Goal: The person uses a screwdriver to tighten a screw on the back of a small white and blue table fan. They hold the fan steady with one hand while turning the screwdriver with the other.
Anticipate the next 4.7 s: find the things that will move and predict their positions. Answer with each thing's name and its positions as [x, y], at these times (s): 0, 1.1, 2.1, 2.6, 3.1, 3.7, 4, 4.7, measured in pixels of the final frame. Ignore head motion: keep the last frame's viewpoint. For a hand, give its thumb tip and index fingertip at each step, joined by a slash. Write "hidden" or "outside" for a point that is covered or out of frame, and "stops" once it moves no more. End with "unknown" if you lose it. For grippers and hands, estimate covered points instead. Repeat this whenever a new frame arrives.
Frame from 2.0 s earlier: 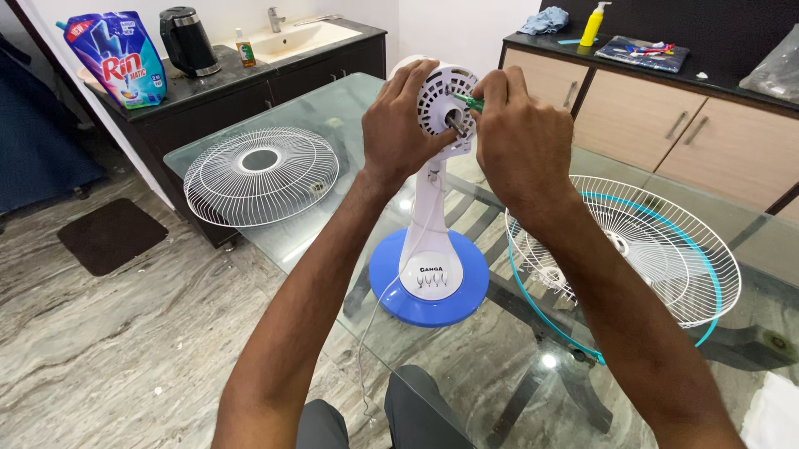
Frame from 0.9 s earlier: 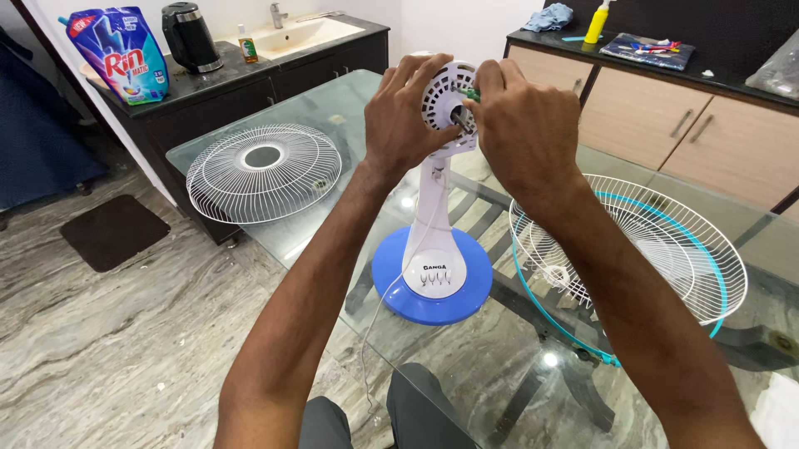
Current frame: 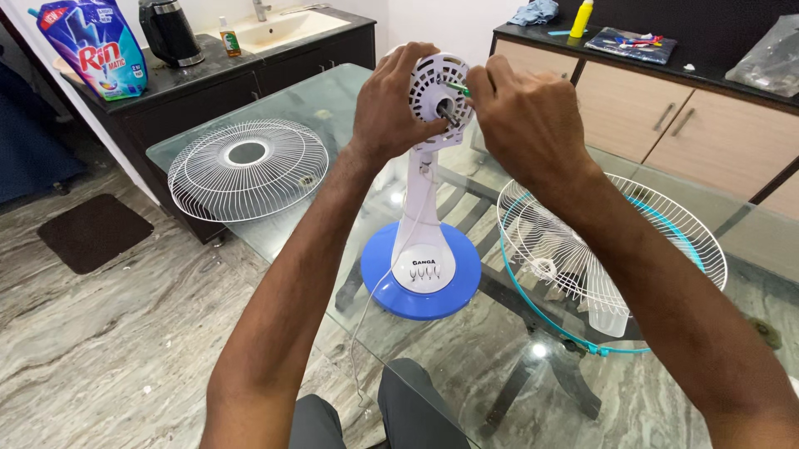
right hand: [463, 101]/[491, 87] [471, 97]/[483, 80] [452, 107]/[480, 91] [462, 83]/[474, 61] [461, 96]/[477, 67] [448, 97]/[481, 75] [472, 94]/[482, 73] [457, 93]/[491, 82]

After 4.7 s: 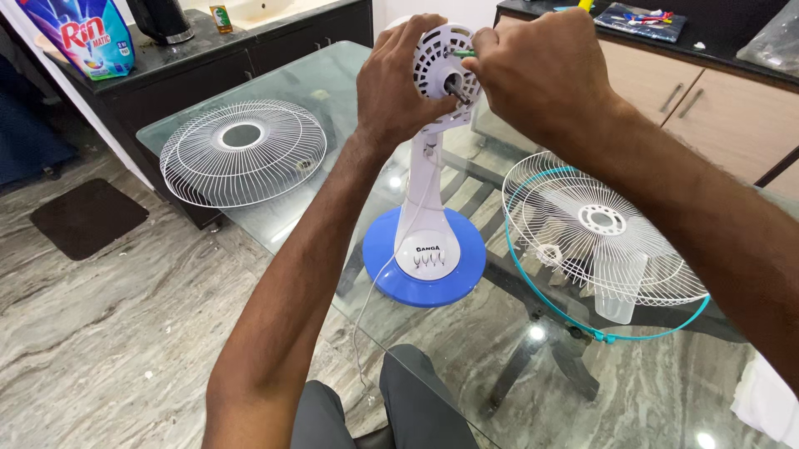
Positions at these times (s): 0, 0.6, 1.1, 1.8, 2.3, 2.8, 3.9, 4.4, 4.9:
green-handled screwdriver: [467, 54] [474, 57] [470, 58] [479, 61] [535, 165] [497, 243] [498, 240] [453, 225] [447, 204]
small metal screw: hidden hidden hidden hidden hidden [342, 227] hidden hidden [423, 208]
left hand: [453, 91]/[442, 22] [456, 93]/[442, 22] [452, 92]/[442, 23] [454, 98]/[442, 27] [411, 154]/[350, 89] [343, 235]/[339, 224] [354, 222]/[345, 224] [398, 210]/[404, 217] [422, 204]/[434, 213]
right hand: [464, 68]/[500, 56] [476, 81]/[508, 49] [488, 67]/[495, 40] [479, 69]/[500, 42] [530, 172]/[539, 156] [483, 257]/[486, 244] [481, 254]/[487, 241] [432, 247]/[436, 229] [431, 220]/[434, 205]

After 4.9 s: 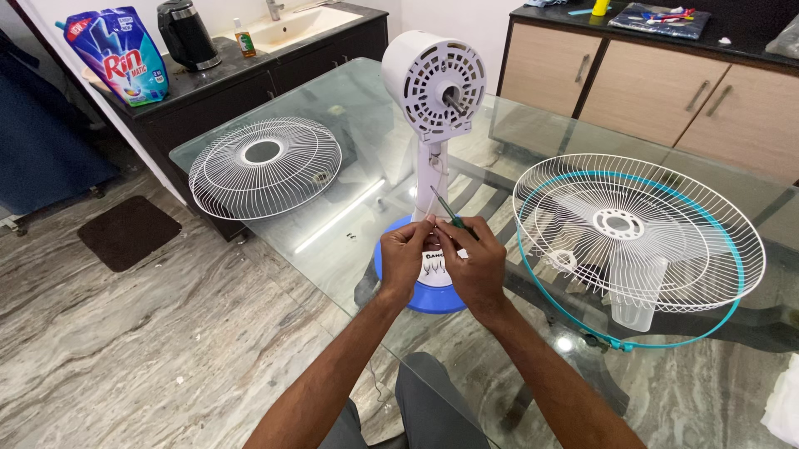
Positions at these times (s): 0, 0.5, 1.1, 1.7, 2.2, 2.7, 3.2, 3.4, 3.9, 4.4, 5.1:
green-handled screwdriver: [453, 217] [493, 174] [489, 120] [486, 123] [487, 123] [487, 157] hidden hidden hidden [495, 137] [499, 103]
small metal screw: [431, 221] [443, 180] [459, 125] [459, 123] [459, 124] hidden hidden hidden hidden hidden [461, 112]
left hand: [429, 217]/[442, 225] [433, 170]/[394, 146] [447, 132]/[375, 66] [435, 114]/[382, 63] [446, 151]/[385, 42] [439, 144]/[420, 39] [447, 141]/[415, 39] [442, 139]/[422, 38] [444, 139]/[424, 38] [443, 142]/[424, 36] [436, 148]/[415, 42]
right hand: [438, 233]/[440, 218] [468, 186]/[471, 184] [468, 129]/[468, 129] [465, 126]/[463, 129] [465, 126]/[462, 128] [478, 137]/[472, 136] [458, 137]/[450, 139] [456, 135]/[450, 134] [458, 136]/[451, 129] [483, 135]/[477, 136] [465, 109]/[473, 102]

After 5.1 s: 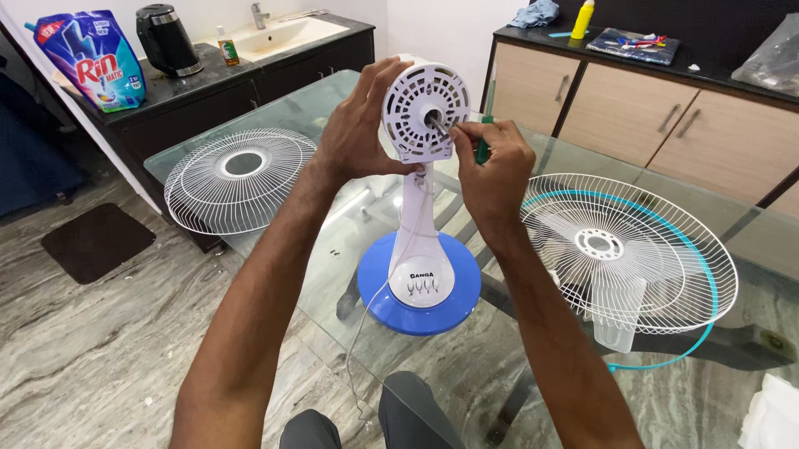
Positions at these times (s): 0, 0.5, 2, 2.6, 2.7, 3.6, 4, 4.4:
green-handled screwdriver: [486, 126] [493, 114] [441, 105] [445, 101] [445, 101] [447, 94] stops
right hand: [452, 131]/[460, 124] [460, 122]/[466, 118] [411, 129]/[421, 120] [418, 124]/[422, 116] [419, 126]/[425, 117] [417, 124]/[422, 117] [419, 126]/[426, 117] [416, 127]/[429, 119]

